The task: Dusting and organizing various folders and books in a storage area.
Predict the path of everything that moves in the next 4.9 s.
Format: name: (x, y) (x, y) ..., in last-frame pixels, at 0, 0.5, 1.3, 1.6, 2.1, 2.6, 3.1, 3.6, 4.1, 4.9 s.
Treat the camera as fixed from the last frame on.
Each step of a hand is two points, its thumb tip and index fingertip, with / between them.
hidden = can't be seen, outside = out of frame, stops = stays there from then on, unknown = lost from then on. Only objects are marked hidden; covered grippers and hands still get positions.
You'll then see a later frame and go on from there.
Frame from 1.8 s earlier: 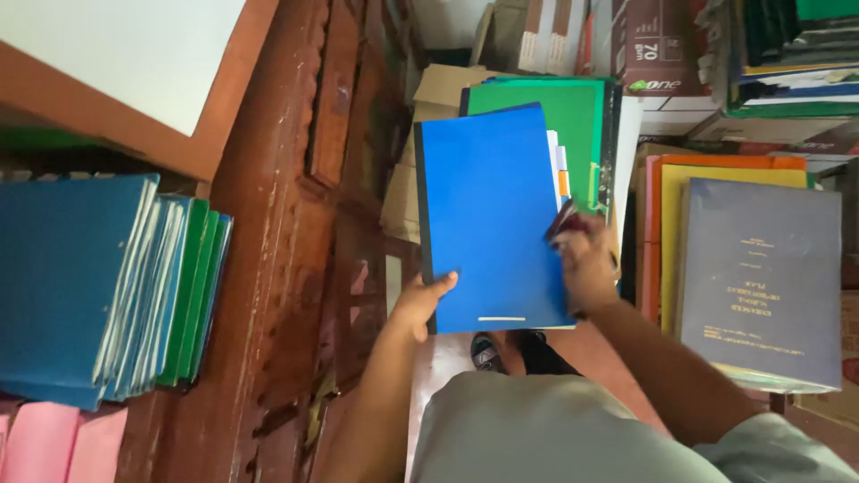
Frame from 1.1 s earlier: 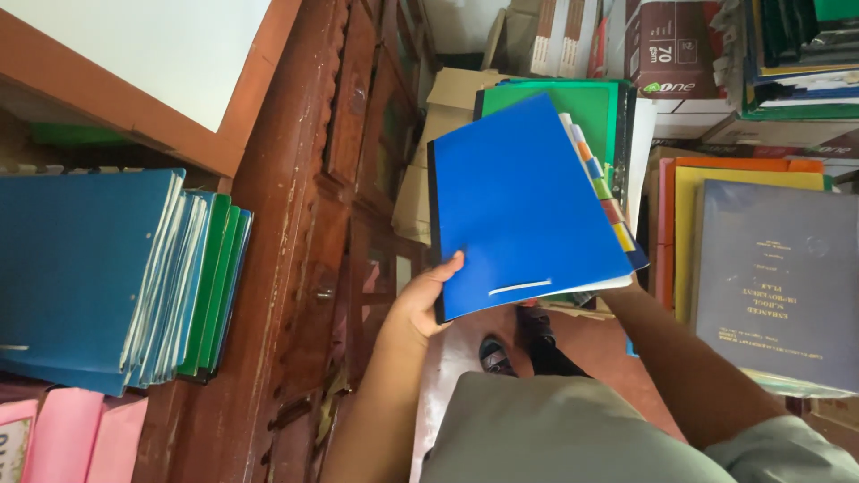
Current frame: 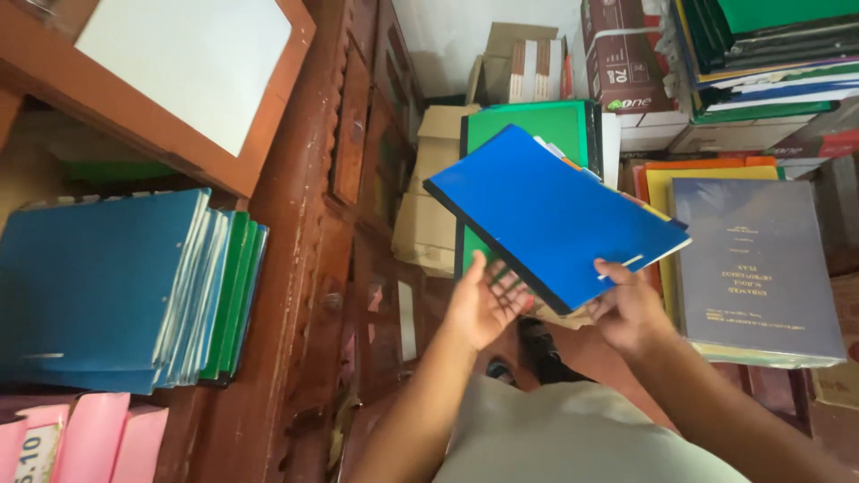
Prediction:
blue folder with colored tabs: (550, 221) (545, 247) (566, 256) (562, 264) (567, 264) (649, 224) (720, 155) (755, 100) (779, 62) (758, 18)
left hand: (473, 245)/(497, 263) (448, 243)/(465, 258) (418, 227)/(448, 236) (403, 238)/(448, 245) (429, 230)/(466, 248) (551, 214)/(541, 206) (629, 151)/(616, 136) (685, 106)/(667, 90) (718, 51)/(700, 32) (730, 1)/outside
right hand: (594, 254)/(607, 256) (608, 288)/(618, 288) (661, 287)/(673, 274) (677, 299)/(683, 276) (729, 289)/(734, 248) (846, 236)/outside outside outside outside outside

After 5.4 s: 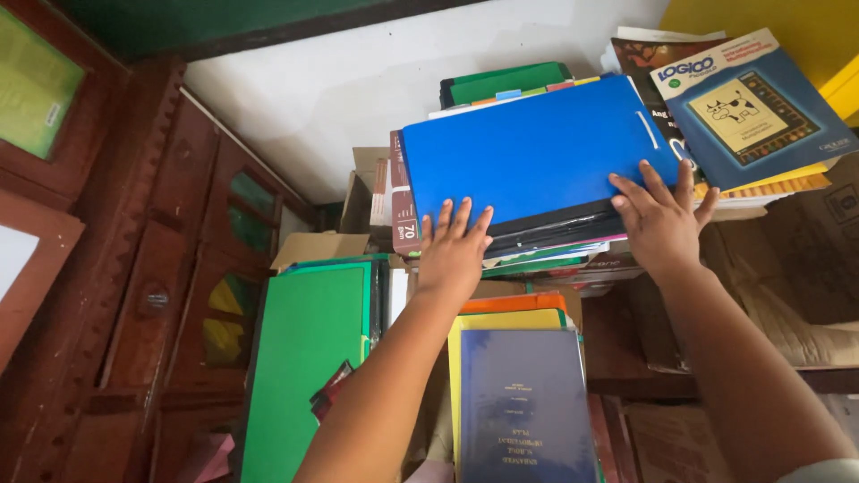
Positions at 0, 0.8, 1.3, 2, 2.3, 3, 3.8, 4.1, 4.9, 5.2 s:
blue folder with colored tabs: (534, 158) (537, 141) stops
red plaid cloth: (331, 390) (331, 390) (331, 390) (349, 402) (367, 391) (375, 399) (357, 412) (353, 382) (320, 317) (357, 274)
green folder with black spine: (306, 369) (306, 369) (306, 369) (306, 369) (306, 369) (308, 364) (318, 353) (324, 354) (327, 363) (330, 365)
left hand: (488, 239)/(488, 210) (484, 323)/(486, 284) (384, 399)/(361, 364) (302, 469)/(274, 431) (290, 468)/(280, 430) (296, 452)/(272, 410) (309, 424)/(297, 388) (294, 414)/(295, 392) (300, 422)/(303, 397) (303, 423)/(303, 399)
right hand: (616, 201)/(617, 182) (524, 311)/(513, 284) (438, 399)/(424, 372) (324, 462)/(324, 421) (320, 438)/(332, 396) (327, 440)/(336, 402) (315, 447)/(310, 428) (315, 415)/(299, 391) (277, 348)/(271, 324) (311, 292)/(308, 270)

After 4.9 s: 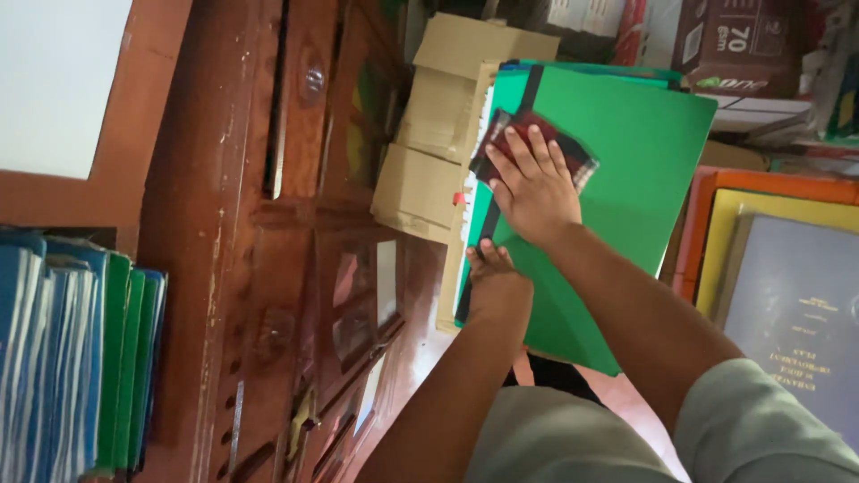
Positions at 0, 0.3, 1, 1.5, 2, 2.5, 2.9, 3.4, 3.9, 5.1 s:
red plaid cloth: (533, 152) (596, 98) (529, 210) (549, 302) (579, 161) (610, 81) (579, 186) (608, 284) (622, 280) (600, 289)
green folder with black spine: (588, 221) (583, 224) (595, 217) (585, 206) (587, 213) (580, 212) (580, 219) (581, 211) (570, 222) (570, 271)
left hand: (509, 282)/(503, 252) (506, 282)/(500, 254) (493, 282)/(468, 230) (501, 278)/(490, 243) (510, 271)/(494, 240) (508, 275)/(489, 239) (519, 291)/(481, 238) (521, 289)/(481, 239) (510, 284)/(476, 262) (506, 311)/(523, 299)
right hand: (497, 185)/(491, 149) (551, 111)/(555, 74) (501, 248)/(486, 212) (531, 353)/(508, 316) (558, 198)/(543, 148) (562, 97)/(573, 57) (544, 223)/(542, 181) (583, 319)/(584, 283) (607, 310)/(592, 289) (552, 414)/(531, 367)

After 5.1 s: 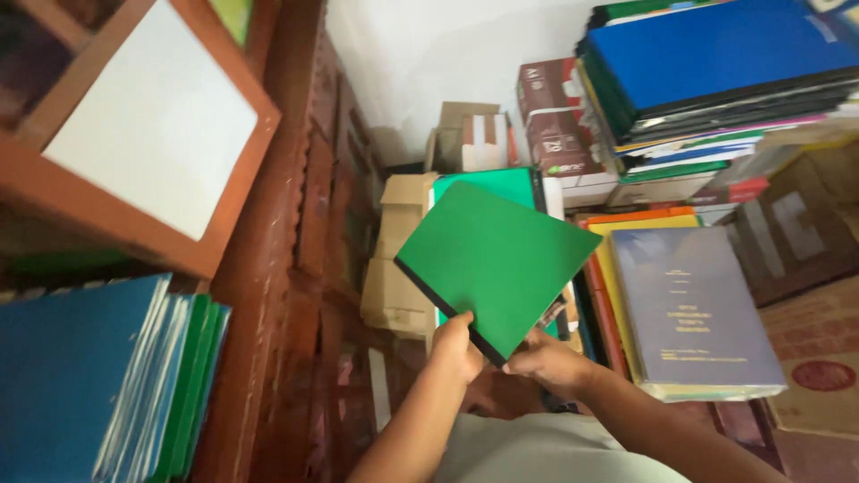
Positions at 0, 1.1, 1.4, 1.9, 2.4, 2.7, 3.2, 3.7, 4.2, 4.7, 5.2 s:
red plaid cloth: (552, 317) (552, 317) (552, 317) (552, 317) (552, 317) (552, 317) (552, 317) (552, 317) (552, 317) (552, 317) (498, 289)
green folder with black spine: (497, 268) (590, 194) (632, 182) (711, 136) (731, 93) (721, 71) (708, 56) (702, 48) (657, 77) stops
left hand: (468, 315)/(480, 309) (478, 211)/(493, 208) (468, 153)/(515, 155) (597, 177)/(580, 142) (628, 138)/(597, 116) (631, 109)/(607, 89) (643, 114)/(622, 93) (650, 112)/(623, 84) (472, 287)/(451, 281) (464, 316)/(432, 295) (457, 315)/(439, 284)
right hand: (514, 367)/(493, 342) (717, 245)/(685, 245) (782, 232)/(761, 222) outside outside outside outside/(854, 54) (850, 60)/(845, 47) (749, 182)/(756, 160) (573, 272)/(554, 257) (497, 315)/(485, 285)

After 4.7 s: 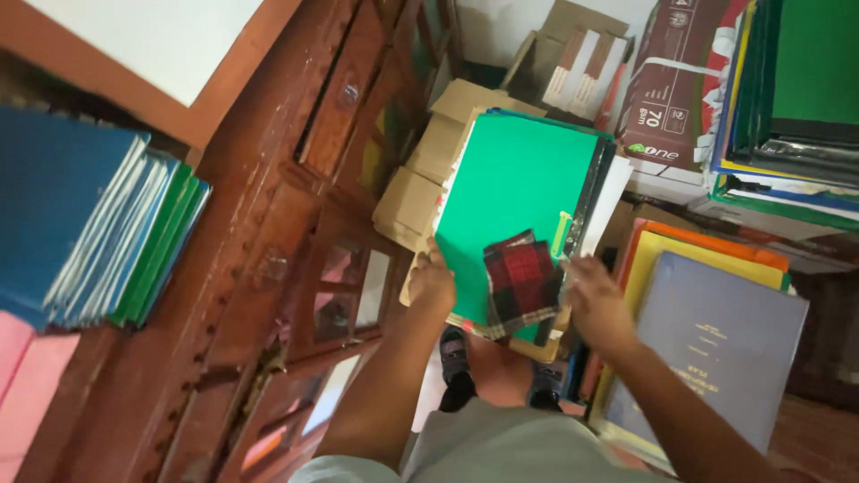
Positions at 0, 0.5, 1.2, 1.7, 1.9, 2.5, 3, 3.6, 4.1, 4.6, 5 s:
red plaid cloth: (519, 282) (491, 259) (543, 245) (559, 172) (544, 138) (525, 144) (554, 190) (535, 230) (491, 278) (459, 254) (493, 161)
left hand: (451, 273)/(428, 240) (442, 271)/(439, 233) (478, 239)/(456, 205) (479, 232)/(458, 201) (476, 227)/(456, 200) (475, 230)/(455, 202) (474, 230)/(454, 201) (471, 232)/(451, 203) (430, 235)/(431, 219) (428, 235)/(437, 224) (438, 238)/(436, 223)
right hand: (573, 286)/(560, 263) (478, 291)/(478, 257) (502, 262)/(532, 231) (525, 177)/(555, 150) (514, 144)/(535, 114) (511, 156)/(508, 128) (550, 214)/(539, 192) (521, 259)/(528, 221) (481, 300)/(468, 286) (445, 279)/(436, 262) (472, 187)/(468, 163)

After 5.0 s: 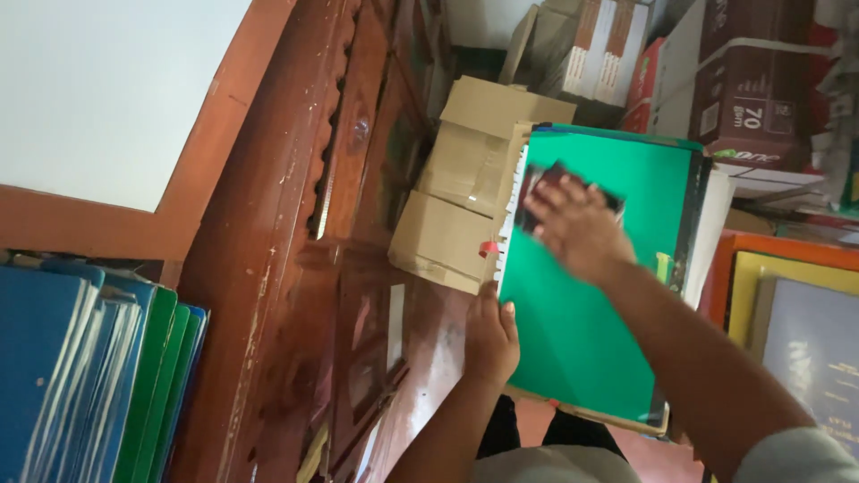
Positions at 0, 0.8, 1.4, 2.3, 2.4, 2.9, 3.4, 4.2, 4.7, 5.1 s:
red plaid cloth: (564, 201) (541, 207) (630, 245) (579, 352) (607, 360) (718, 422) (724, 427) (624, 429) (640, 446) (637, 441)
teal-green folder with yellow fastener: (595, 268) (595, 268) (595, 268) (595, 268) (595, 268) (595, 268) (600, 279) (610, 285) (606, 285) (598, 278)
left hand: (509, 306)/(498, 284) (510, 306)/(493, 279) (503, 306)/(495, 277) (513, 304)/(494, 268) (575, 331)/(562, 304) (616, 384)/(624, 353) (596, 398)/(631, 364) (589, 391)/(628, 368) (628, 446)/(641, 396) (588, 406)/(592, 421)
right hand: (537, 234)/(526, 203) (541, 216)/(548, 180) (605, 278)/(598, 245) (554, 386)/(539, 361) (580, 389)/(572, 363) (721, 420)/(727, 394) (751, 420)/(763, 393) (635, 378)/(641, 366) (643, 358)/(656, 350) (652, 358)/(648, 334)

